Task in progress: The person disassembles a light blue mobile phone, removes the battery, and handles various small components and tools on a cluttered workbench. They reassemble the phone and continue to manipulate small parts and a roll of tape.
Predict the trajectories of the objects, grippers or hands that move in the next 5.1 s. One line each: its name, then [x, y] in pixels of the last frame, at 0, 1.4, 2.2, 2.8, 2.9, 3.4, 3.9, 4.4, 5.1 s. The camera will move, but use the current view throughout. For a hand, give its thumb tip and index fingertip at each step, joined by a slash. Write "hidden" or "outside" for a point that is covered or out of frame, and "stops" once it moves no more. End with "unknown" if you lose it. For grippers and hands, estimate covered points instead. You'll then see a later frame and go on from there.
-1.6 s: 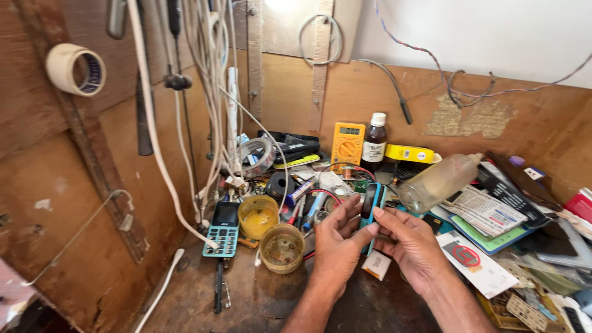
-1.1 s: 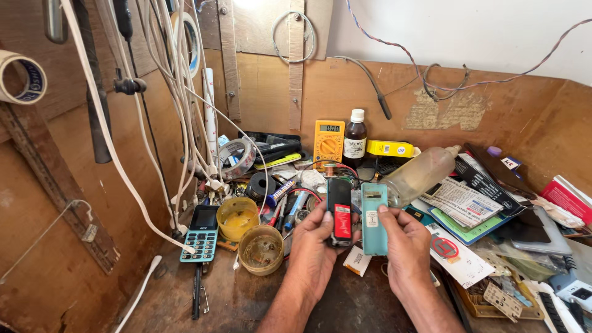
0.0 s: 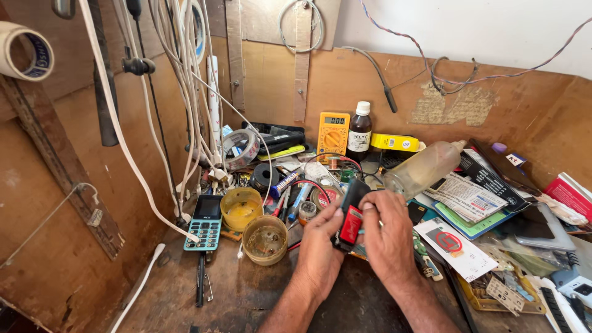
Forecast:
blue keypad phone with black back: [351, 213] [345, 235] stops
light blue keypad phone: [204, 223] [204, 223] [209, 201] [347, 201] [353, 201] [357, 206] [360, 208] [349, 205] [334, 196]
red phone battery: [351, 226] [374, 222] [375, 220] [399, 203] [384, 207] [360, 220] [357, 221] [348, 214] [336, 203]
left hand: [339, 211]/[350, 196] [321, 221]/[322, 193] [213, 223]/[200, 193] [334, 194]/[345, 177] [341, 193]/[351, 176] [345, 198]/[354, 180] [347, 201]/[360, 186] [351, 204]/[353, 186] [318, 190]/[332, 176]
right hand: [370, 205]/[367, 207] [385, 210]/[387, 204] [384, 211]/[386, 206] [413, 206]/[415, 201] [401, 207]/[402, 200] [372, 213]/[372, 203] [368, 217]/[367, 202] [384, 209]/[384, 195] [389, 222]/[394, 218]

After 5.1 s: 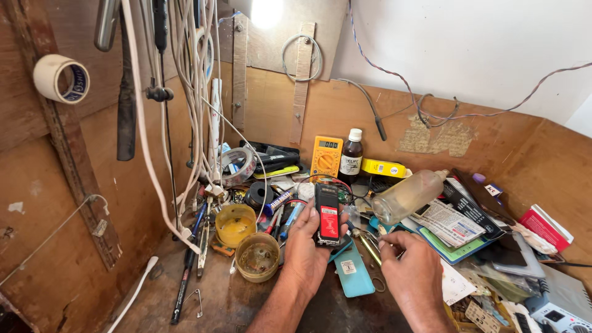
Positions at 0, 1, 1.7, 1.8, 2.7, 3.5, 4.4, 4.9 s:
light blue keypad phone: [327, 215] [336, 222] [361, 244] [363, 244] [332, 214] [201, 215] [183, 235] [183, 235]
light blue phone back cover: [352, 271] [338, 219] [363, 240] [366, 241] [334, 211] hidden hidden hidden
left hand: [313, 208]/[326, 196] [330, 217]/[333, 197] [364, 246]/[353, 204] [366, 247]/[356, 204] [317, 210]/[333, 206] [203, 237]/[186, 213] [328, 273]/[329, 254] [328, 256]/[326, 233]
right hand: [378, 242]/[382, 239] [332, 243]/[340, 211] [389, 210]/[374, 213] [389, 211]/[378, 213] [399, 217]/[383, 215] [376, 224]/[372, 224] [372, 225]/[372, 226] [376, 225]/[378, 228]

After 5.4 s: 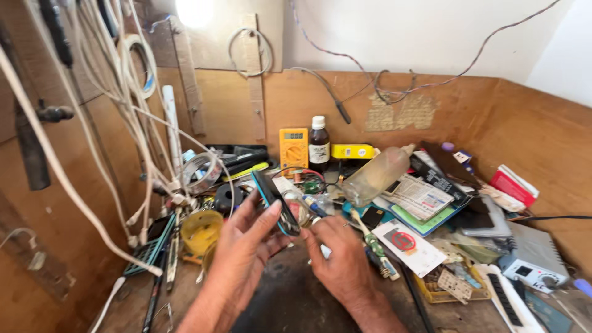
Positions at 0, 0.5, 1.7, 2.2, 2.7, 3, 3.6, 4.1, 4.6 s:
blue keypad phone with black back: [276, 203] [313, 219] [302, 213] [299, 209] [313, 214] [312, 215] [323, 211] [271, 176] [155, 219]
bright blue phone back cover: hidden hidden hidden [343, 186] [320, 214] [320, 215] [330, 211] [290, 174] [168, 214]
left hand: [273, 205]/[278, 189] [305, 203]/[320, 207] [300, 200]/[315, 205] [288, 201]/[309, 201] [302, 200]/[326, 201] [313, 201]/[328, 199] [341, 231]/[329, 196] [278, 201]/[280, 172] [165, 229]/[157, 211]
right hand: [311, 234]/[315, 232] [387, 213]/[392, 210] [348, 208]/[349, 207] [348, 173]/[348, 172] [336, 191]/[333, 193] [338, 189]/[337, 185] [347, 185]/[343, 186] [342, 209]/[350, 205] [345, 208]/[352, 208]

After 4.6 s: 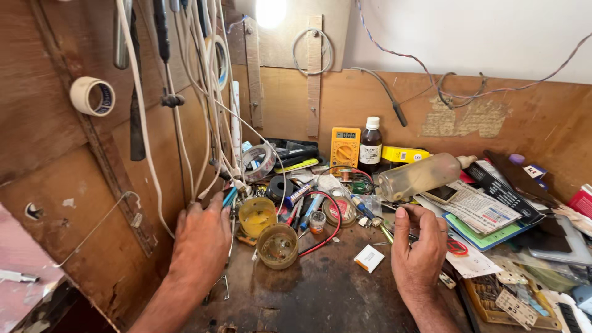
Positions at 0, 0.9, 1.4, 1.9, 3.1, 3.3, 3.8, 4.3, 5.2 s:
blue keypad phone with black back: [228, 198] [224, 216] stops
brownish round plastic jar: [278, 246] [278, 246] [278, 246] [284, 245] [343, 256] stops
round lid with red label: [339, 210] [339, 210] [339, 210] [339, 210] [345, 182] [347, 177] [332, 244] [342, 251] [339, 248]
left hand: [227, 210]/[220, 193] [222, 239]/[224, 229] [257, 233]/[263, 205] [291, 268]/[293, 208] [345, 217]/[346, 187] [351, 179]/[331, 151] [330, 261]/[337, 225] [339, 266]/[352, 242] [276, 223]/[249, 186]

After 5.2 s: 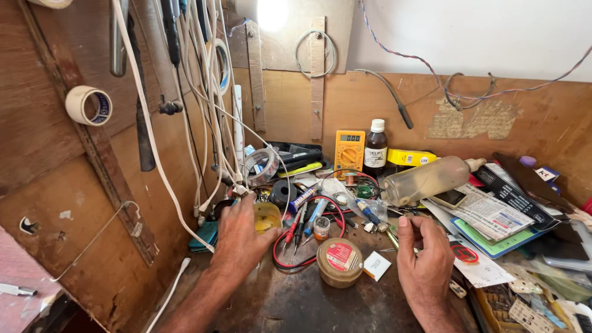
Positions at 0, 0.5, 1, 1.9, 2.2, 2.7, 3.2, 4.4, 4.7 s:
yellow round plastic jar: [265, 220] [372, 221] [385, 221] [383, 223] [383, 224] [384, 228] [383, 232] [387, 234] [390, 233]
round lid with blue label: hidden [265, 226] [277, 225] [286, 194] [363, 190] [385, 215] [383, 222] [385, 224] [389, 222]
left hand: [278, 230]/[250, 192] [387, 243]/[352, 181] [284, 237]/[272, 218] [277, 194]/[271, 187] [349, 199]/[362, 177] [385, 237]/[397, 200] [375, 249]/[399, 218] [391, 254]/[395, 204] [397, 252]/[399, 205]
right hand: [402, 220]/[409, 225] [361, 248]/[385, 201] [367, 235]/[403, 198] [367, 237]/[400, 203] [366, 240]/[399, 202] [369, 243]/[405, 201] [365, 245]/[411, 196] [365, 249]/[417, 196] [369, 247]/[423, 194]

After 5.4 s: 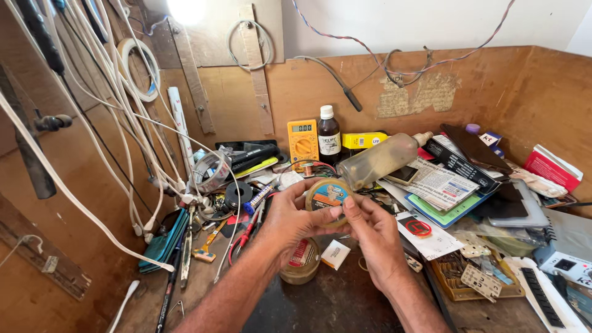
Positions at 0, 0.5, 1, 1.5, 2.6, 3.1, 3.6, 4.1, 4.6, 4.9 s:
brownish round plastic jar: [300, 265] [300, 265] [300, 265] [300, 265] [210, 222] [205, 232] stops
yellow round plastic jar: [330, 206] [329, 210] [330, 213] [295, 248] [205, 210] stops
round lid with blue label: [329, 199] [329, 206] [330, 209] [293, 235] [202, 201] stops
left hand: [338, 210]/[329, 184] [338, 223]/[332, 181] [335, 214]/[321, 182] [300, 217]/[277, 210] [224, 230]/[183, 177] [227, 246]/[187, 189] [238, 218]/[226, 187] [256, 187]/[258, 182] [274, 200]/[271, 187] [273, 194]/[269, 186]
right hand: [349, 202]/[337, 197] [351, 203]/[341, 197] [357, 197]/[342, 200] [346, 204]/[338, 205] [340, 208]/[342, 203] [344, 209]/[349, 200] [367, 201]/[370, 194] [360, 203]/[361, 197] stops

